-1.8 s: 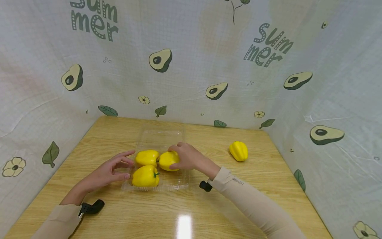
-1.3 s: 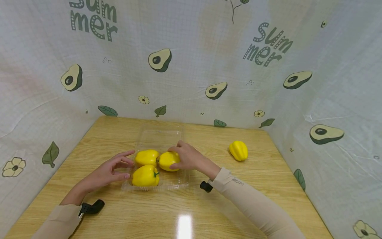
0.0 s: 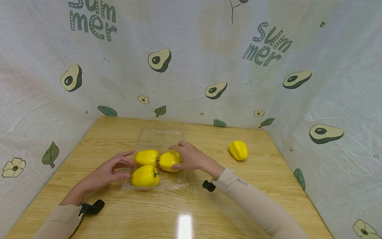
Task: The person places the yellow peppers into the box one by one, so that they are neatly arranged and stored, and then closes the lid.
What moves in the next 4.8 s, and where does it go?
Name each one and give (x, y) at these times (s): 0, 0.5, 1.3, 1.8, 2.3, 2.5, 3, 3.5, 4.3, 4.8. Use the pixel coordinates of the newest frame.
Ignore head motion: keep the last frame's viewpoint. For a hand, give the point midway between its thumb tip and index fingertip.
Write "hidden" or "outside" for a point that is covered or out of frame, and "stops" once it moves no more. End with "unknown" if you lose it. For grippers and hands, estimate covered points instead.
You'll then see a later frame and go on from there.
yellow bell pepper: (238, 151) (238, 151) (238, 151) (238, 152) (240, 151) (241, 151) (241, 150) (239, 149) (236, 149) (227, 149)
right hand: (170, 161) (189, 157) (224, 155) (236, 155) (239, 154) (241, 155) (243, 152) (242, 150) (238, 149) (229, 149)

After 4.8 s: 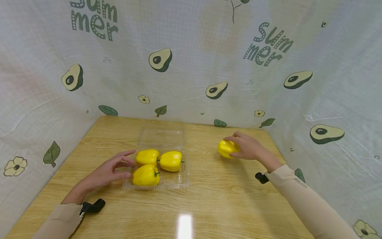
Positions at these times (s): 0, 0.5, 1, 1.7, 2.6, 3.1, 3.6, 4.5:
yellow bell pepper: (228, 149) (215, 150) (198, 155) (178, 165) (170, 173) stops
right hand: (229, 149) (215, 151) (197, 156) (177, 166) (168, 175) (167, 176) stops

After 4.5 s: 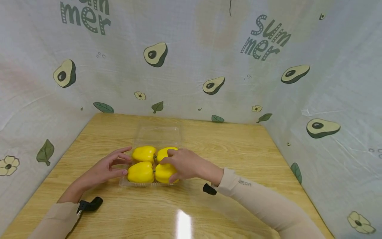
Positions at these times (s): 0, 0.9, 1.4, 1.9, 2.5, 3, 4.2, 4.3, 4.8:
right hand: (164, 176) (164, 175) (164, 175) (165, 174) (166, 174) (167, 172) (173, 153) (174, 150) (178, 137)

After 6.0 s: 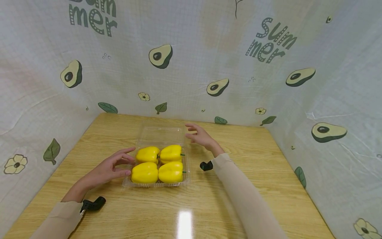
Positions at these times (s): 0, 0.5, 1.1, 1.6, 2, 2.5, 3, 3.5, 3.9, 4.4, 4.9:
right hand: (185, 130) (188, 132) (186, 133) (185, 131) (186, 129) (187, 128) (187, 126) (188, 124) (190, 124) (190, 125) (191, 127)

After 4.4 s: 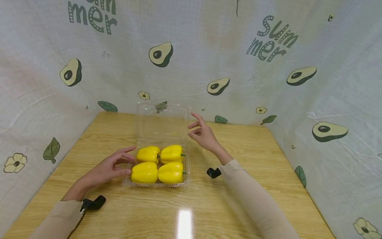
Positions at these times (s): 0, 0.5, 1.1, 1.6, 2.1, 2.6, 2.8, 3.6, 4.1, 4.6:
clear plastic clamshell box: (159, 155) (159, 155) (159, 155) (159, 157) (159, 158) (159, 160) (159, 161) (158, 163) stops
right hand: (191, 124) (191, 126) (192, 131) (193, 137) (194, 143) (195, 147) (195, 149) (194, 157) (192, 163) (191, 166)

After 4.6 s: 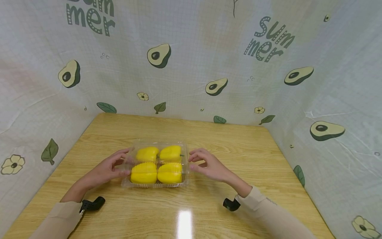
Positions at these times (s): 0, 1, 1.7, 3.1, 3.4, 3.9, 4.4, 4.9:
left hand: (129, 169) (129, 162) (122, 157) (125, 167) (125, 168) stops
right hand: (190, 166) (189, 169) (188, 169) (187, 173) (187, 175) stops

